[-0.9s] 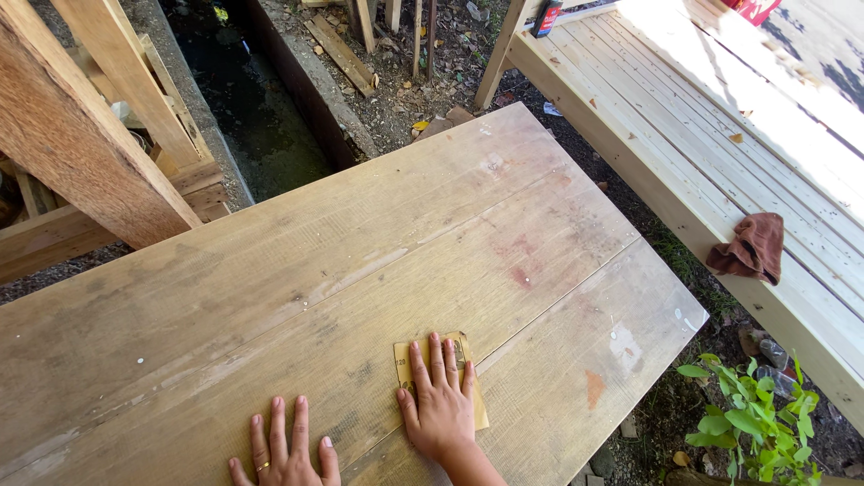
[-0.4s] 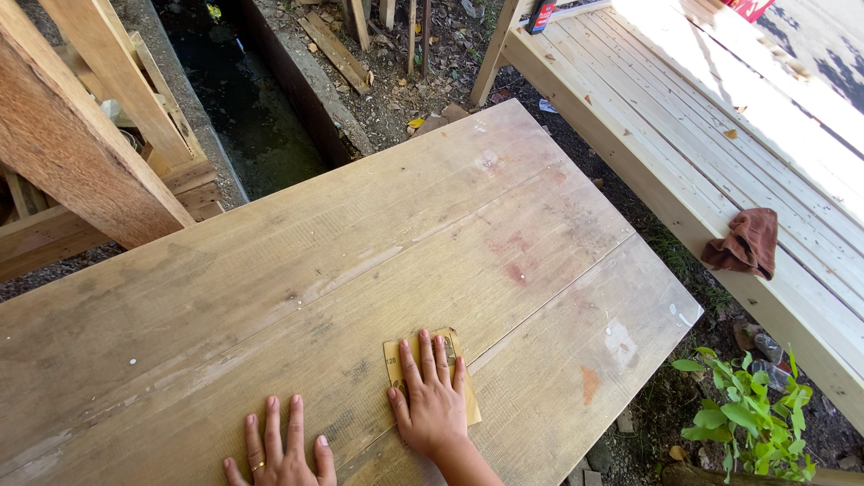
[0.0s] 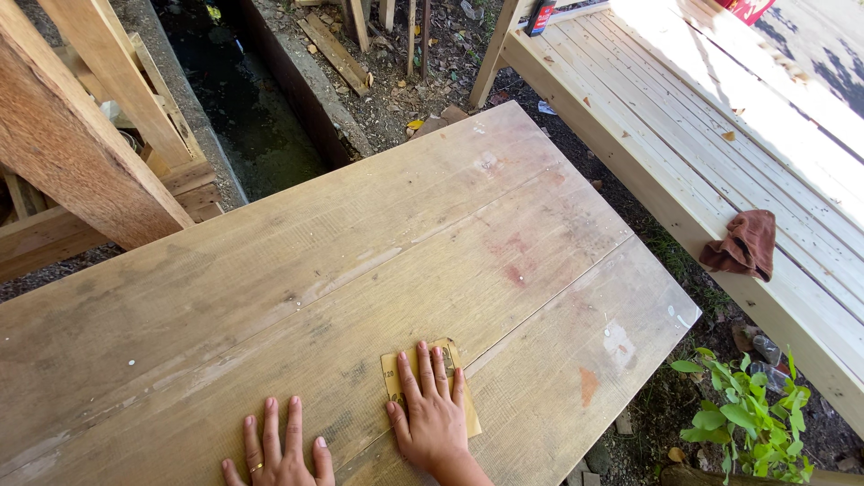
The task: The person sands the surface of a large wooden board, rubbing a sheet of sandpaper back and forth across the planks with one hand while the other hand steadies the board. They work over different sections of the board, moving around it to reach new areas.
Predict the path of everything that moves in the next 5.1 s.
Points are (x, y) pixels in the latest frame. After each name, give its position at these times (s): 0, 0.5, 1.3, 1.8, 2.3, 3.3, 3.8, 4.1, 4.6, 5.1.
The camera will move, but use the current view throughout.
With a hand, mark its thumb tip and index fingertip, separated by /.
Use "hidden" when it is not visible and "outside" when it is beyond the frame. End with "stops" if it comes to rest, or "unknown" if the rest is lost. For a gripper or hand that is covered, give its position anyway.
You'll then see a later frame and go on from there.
yellow sandpaper sheet: (431, 392) (428, 393) (570, 389) (619, 348) (639, 309) (587, 262) (507, 320) (452, 301) (401, 218) (372, 185)
left hand: (316, 446)/(294, 402) (309, 445)/(287, 402) (416, 417)/(407, 365) (563, 323)/(556, 284) (568, 308)/(559, 268) (532, 261)/(515, 229) (452, 335)/(425, 307) (397, 316)/(357, 298) (390, 274)/(356, 249) (385, 276)/(358, 248)
right hand: (390, 401)/(405, 351) (385, 401)/(398, 352) (535, 376)/(548, 344) (585, 335)/(600, 307) (607, 304)/(618, 277) (560, 267)/(555, 240) (478, 337)/(463, 306) (425, 323)/(404, 297) (371, 233)/(354, 208) (346, 195)/(340, 165)

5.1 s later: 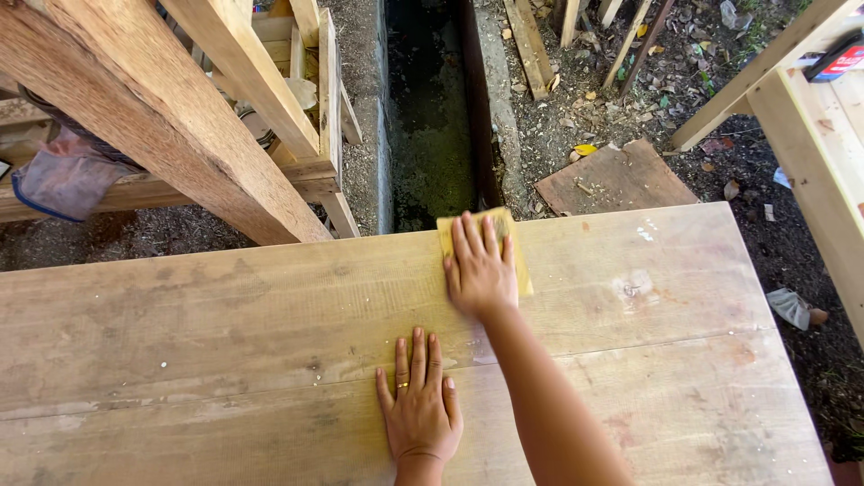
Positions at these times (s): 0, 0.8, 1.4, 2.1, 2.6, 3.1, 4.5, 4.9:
yellow sandpaper sheet: (485, 255) (525, 385) (523, 300) (515, 256) (550, 455) (527, 256) (597, 290) (629, 263)
left hand: (447, 379)/(430, 333) (441, 380)/(422, 335) (437, 381)/(419, 337) (439, 384)/(422, 340) (438, 380)/(422, 335) (434, 381)/(419, 337) (629, 292)/(608, 250) (658, 269)/(651, 226)
right hand: (449, 258)/(459, 218) (479, 383)/(495, 333) (486, 303)/(504, 262) (478, 254)/(495, 216) (510, 449)/(529, 411) (491, 253)/(509, 215) (673, 336)/(694, 306) (670, 341)/(697, 311)

